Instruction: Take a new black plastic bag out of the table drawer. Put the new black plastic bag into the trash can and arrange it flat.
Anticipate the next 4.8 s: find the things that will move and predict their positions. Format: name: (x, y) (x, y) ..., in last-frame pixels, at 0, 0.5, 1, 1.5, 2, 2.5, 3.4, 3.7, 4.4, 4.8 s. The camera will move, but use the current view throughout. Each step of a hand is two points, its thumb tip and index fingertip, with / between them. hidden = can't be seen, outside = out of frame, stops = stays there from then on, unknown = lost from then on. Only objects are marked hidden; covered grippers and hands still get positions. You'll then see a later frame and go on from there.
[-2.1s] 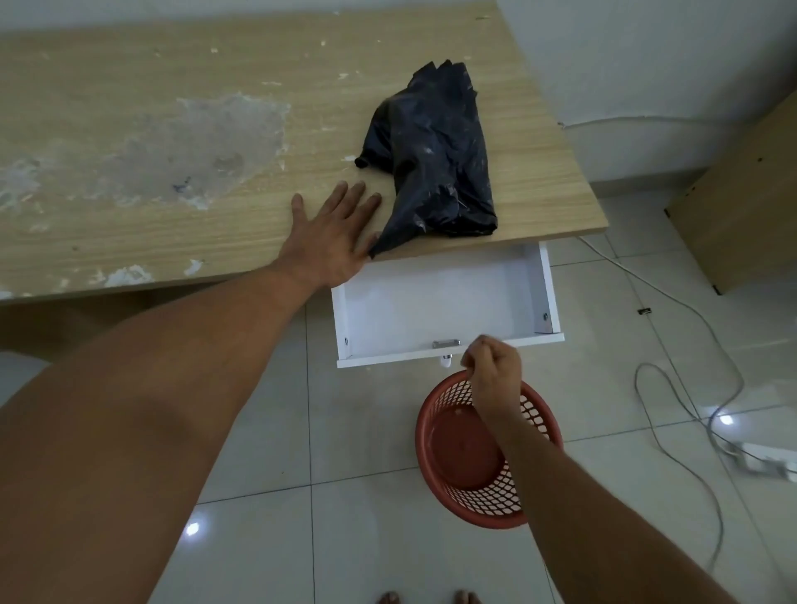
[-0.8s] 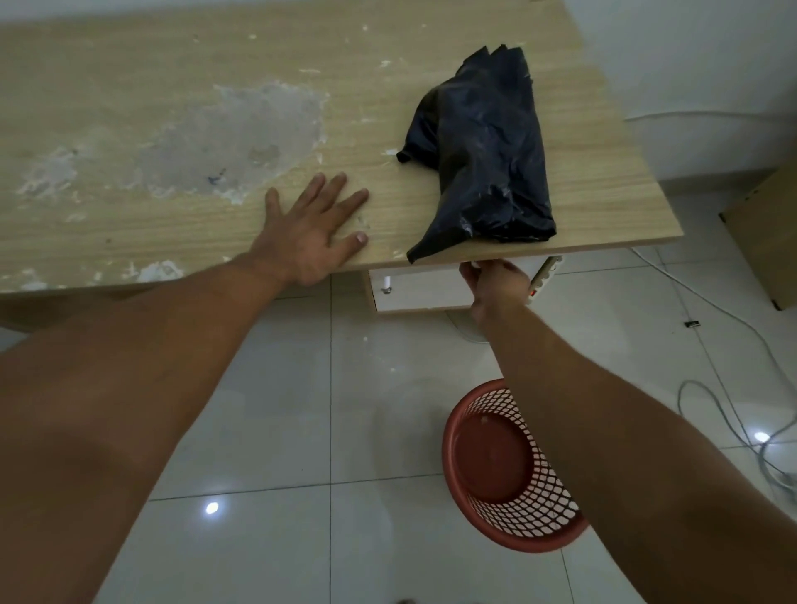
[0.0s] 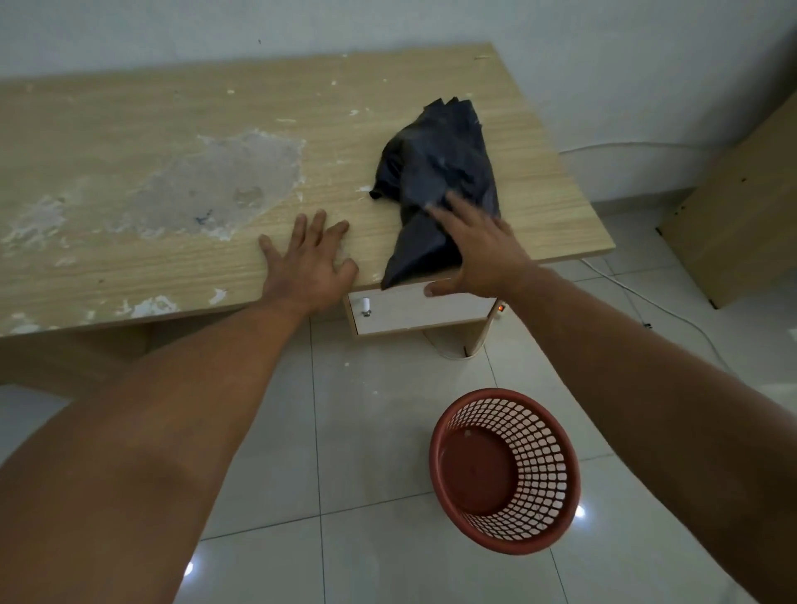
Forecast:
black plastic bag: (438, 181) (488, 300) (516, 443) (524, 484) (550, 479) (531, 494) (515, 469) (521, 472) (504, 486) (530, 482)
left hand: (349, 259)/(342, 221) (385, 299)/(391, 273) (502, 428)/(520, 445) (516, 520)/(487, 469) (437, 523)/(437, 506) (476, 503)/(461, 488) (456, 533)/(459, 523) (531, 570)/(527, 547) (491, 535)/(483, 539) (546, 531)/(523, 527)
right hand: (430, 287)/(435, 200) (501, 400)/(490, 375) (524, 473)/(527, 445) (560, 472)/(544, 468) (623, 465)/(613, 460) (587, 505)/(579, 502) (609, 487)/(595, 490) (500, 515)/(501, 495) (541, 483)/(559, 463) (533, 506)/(537, 524)

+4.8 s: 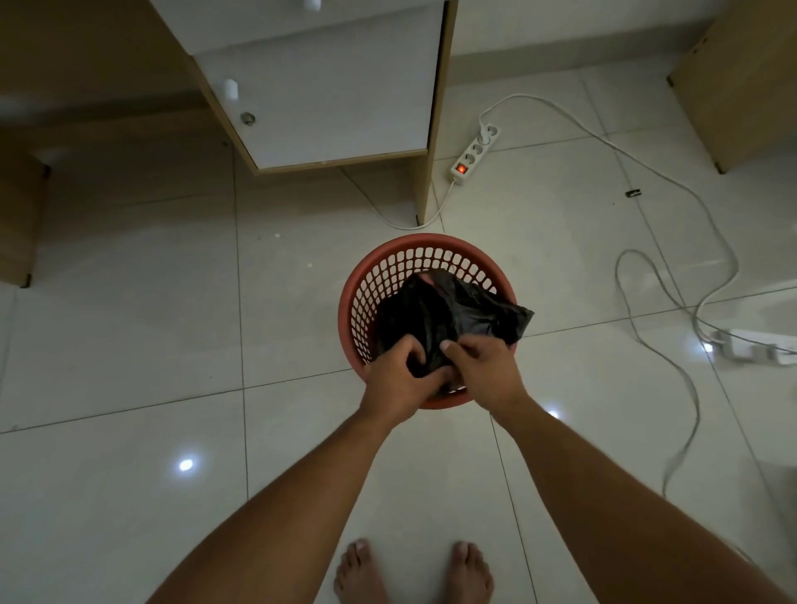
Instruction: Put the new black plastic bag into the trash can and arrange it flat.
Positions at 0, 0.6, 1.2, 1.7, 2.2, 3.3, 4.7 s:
black plastic bag: (445, 318) (443, 319) (444, 332) (445, 344) (438, 350) (428, 321) (428, 364)
left hand: (452, 366)/(427, 365) (466, 328)/(466, 338) (365, 333)/(366, 326) (339, 363)/(353, 366) (348, 387)/(358, 380) (328, 319)/(343, 314) (394, 326)/(375, 278)
right hand: (442, 342)/(446, 362) (457, 346)/(467, 359) (551, 332)/(560, 301) (574, 356)/(563, 335) (503, 392)/(502, 393) (521, 305)/(509, 306) (493, 273)/(493, 289)

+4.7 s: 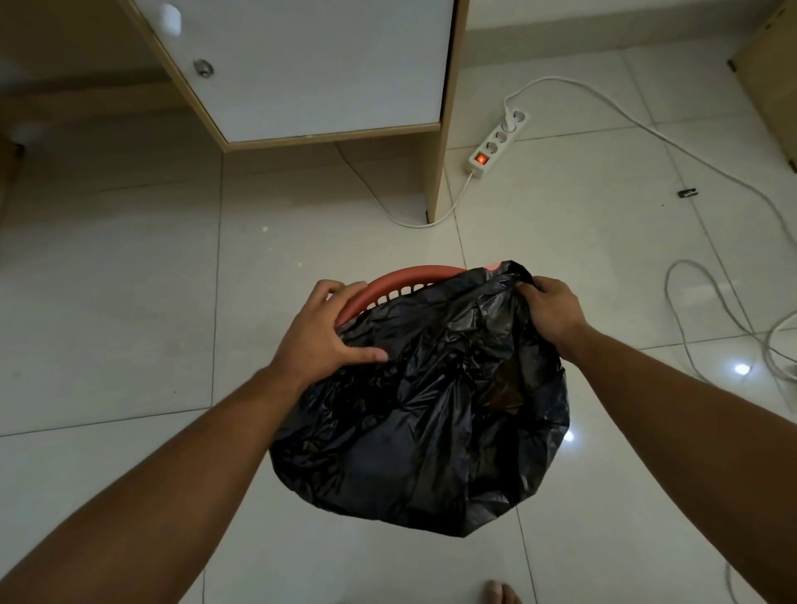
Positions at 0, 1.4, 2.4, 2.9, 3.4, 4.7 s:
black plastic bag: (430, 399) (422, 402) (446, 406) (483, 436) (467, 427) (460, 412)
red mesh trash can: (421, 380) (413, 414) (443, 433) (461, 482) (457, 462) (475, 450)
left hand: (385, 348)/(364, 283) (307, 313)/(323, 334) (334, 349)/(326, 380) (365, 400)/(346, 429) (351, 405)/(342, 434) (344, 385)/(296, 370)
right hand: (520, 282)/(518, 302) (520, 270)/(517, 290) (433, 469)/(449, 432) (387, 446)/(416, 376) (399, 481)/(437, 422) (495, 532)/(449, 498)

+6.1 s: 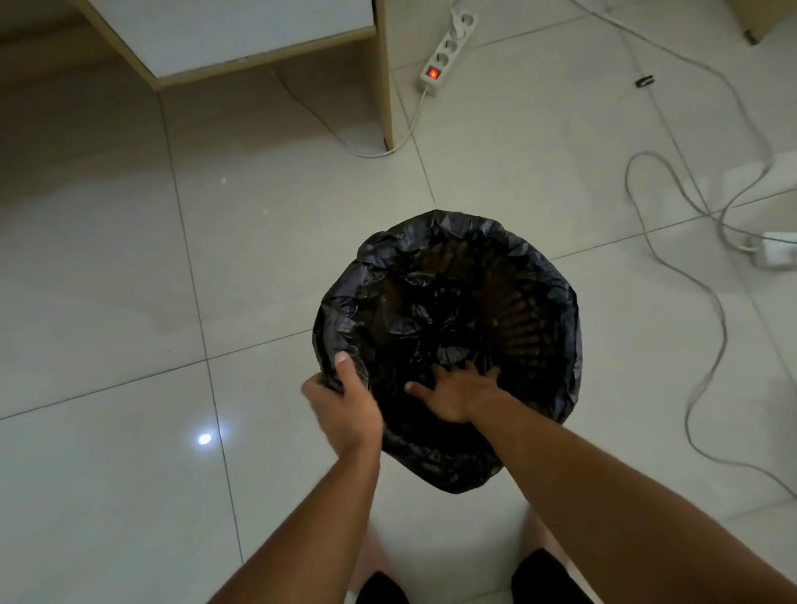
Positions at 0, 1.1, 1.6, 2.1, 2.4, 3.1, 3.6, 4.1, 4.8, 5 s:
black plastic bag: (448, 342) (487, 378) (481, 370) (472, 356) (477, 352) (469, 381) (469, 367) (394, 290) (387, 284) (374, 265)
red mesh trash can: (448, 347) (481, 386) (479, 377) (470, 364) (473, 362) (470, 384) (467, 372) (395, 297) (388, 296) (380, 286)
left hand: (333, 358)/(332, 378) (374, 375)/(369, 403) (365, 373)/(364, 394) (358, 368)/(356, 395) (374, 366)/(360, 385) (387, 314)/(364, 298) (358, 360)/(356, 375) (301, 303)/(297, 308) (437, 390)/(437, 359) (417, 355)/(421, 323)
right hand: (402, 384)/(436, 363) (399, 337)/(416, 341) (406, 336)/(433, 335) (441, 384)/(451, 339) (436, 402)/(446, 346) (475, 414)/(474, 369) (365, 372)/(387, 380) (358, 331)/(375, 313) (468, 375)/(490, 318) (476, 348)/(515, 302)

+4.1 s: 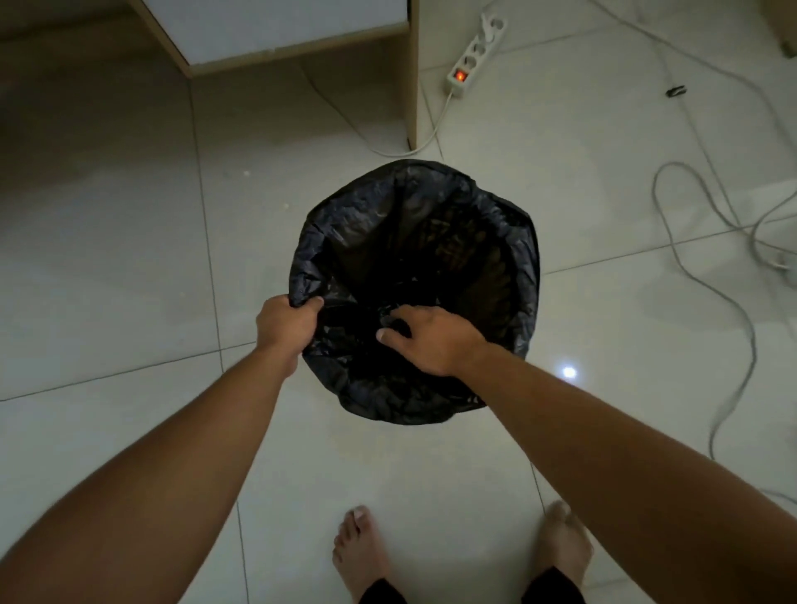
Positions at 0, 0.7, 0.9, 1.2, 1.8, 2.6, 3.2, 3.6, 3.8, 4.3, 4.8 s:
black plastic bag: (415, 286) (408, 279) (398, 257) (386, 248) (358, 250) (358, 243) (376, 243) (383, 242) (390, 244) (393, 254) (394, 258)
red mesh trash can: (415, 294) (410, 290) (403, 278) (413, 349) (399, 354) (404, 343) (406, 351) (406, 347) (407, 350) (416, 354) (417, 352)
left hand: (319, 295)/(315, 300) (455, 389)/(457, 358) (437, 352)/(443, 318) (427, 295)/(429, 260) (434, 310)/(450, 250) (415, 293)/(429, 221) (436, 291)/(442, 250) (427, 307)/(455, 243) (429, 295)/(449, 265) (459, 299)/(464, 280) (458, 308)/(464, 287)
right hand: (377, 325)/(393, 309) (488, 376)/(513, 319) (499, 348)/(541, 303) (431, 323)/(456, 280) (445, 288)/(438, 286) (445, 295)/(436, 296) (446, 307)/(453, 294) (451, 295)/(450, 299) (451, 304)/(443, 306) (465, 312)/(464, 295) (480, 306)/(475, 312)

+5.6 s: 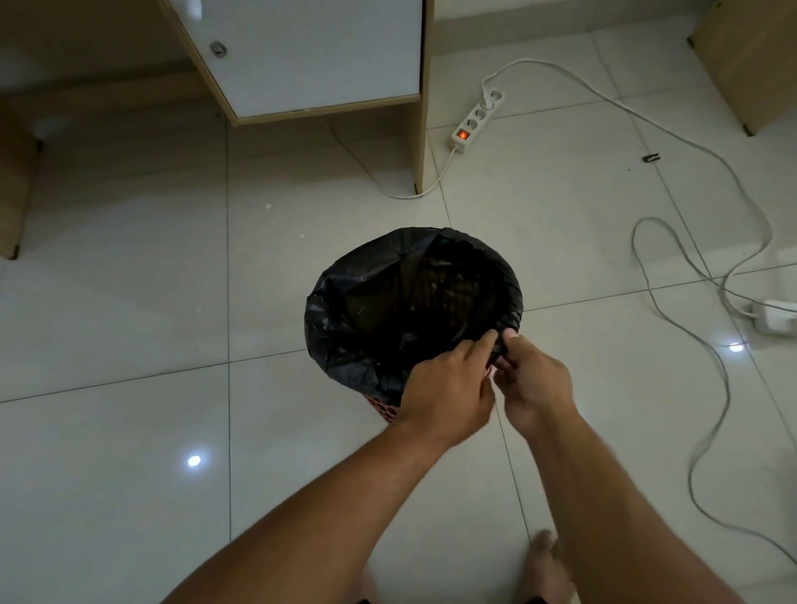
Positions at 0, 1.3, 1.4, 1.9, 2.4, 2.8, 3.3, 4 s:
black plastic bag: (413, 308) (448, 302) (447, 285) (436, 247) (398, 278) (392, 268) stops
red mesh trash can: (411, 336) (448, 309) (445, 304) (437, 320) (406, 369) (407, 359) stops
left hand: (492, 372)/(491, 326) (365, 327)/(336, 323) (369, 315)/(344, 307) (394, 298)/(403, 285) (390, 295)/(388, 292) (403, 316)/(387, 279) (411, 316)/(419, 283) (424, 311)/(427, 282)
right hand: (501, 338)/(496, 341) (477, 368)/(478, 374) (488, 339)/(489, 349) (521, 270)/(511, 271) (422, 301)/(453, 292) (437, 306)/(436, 315) (447, 316)/(452, 309) (457, 305)/(458, 305)

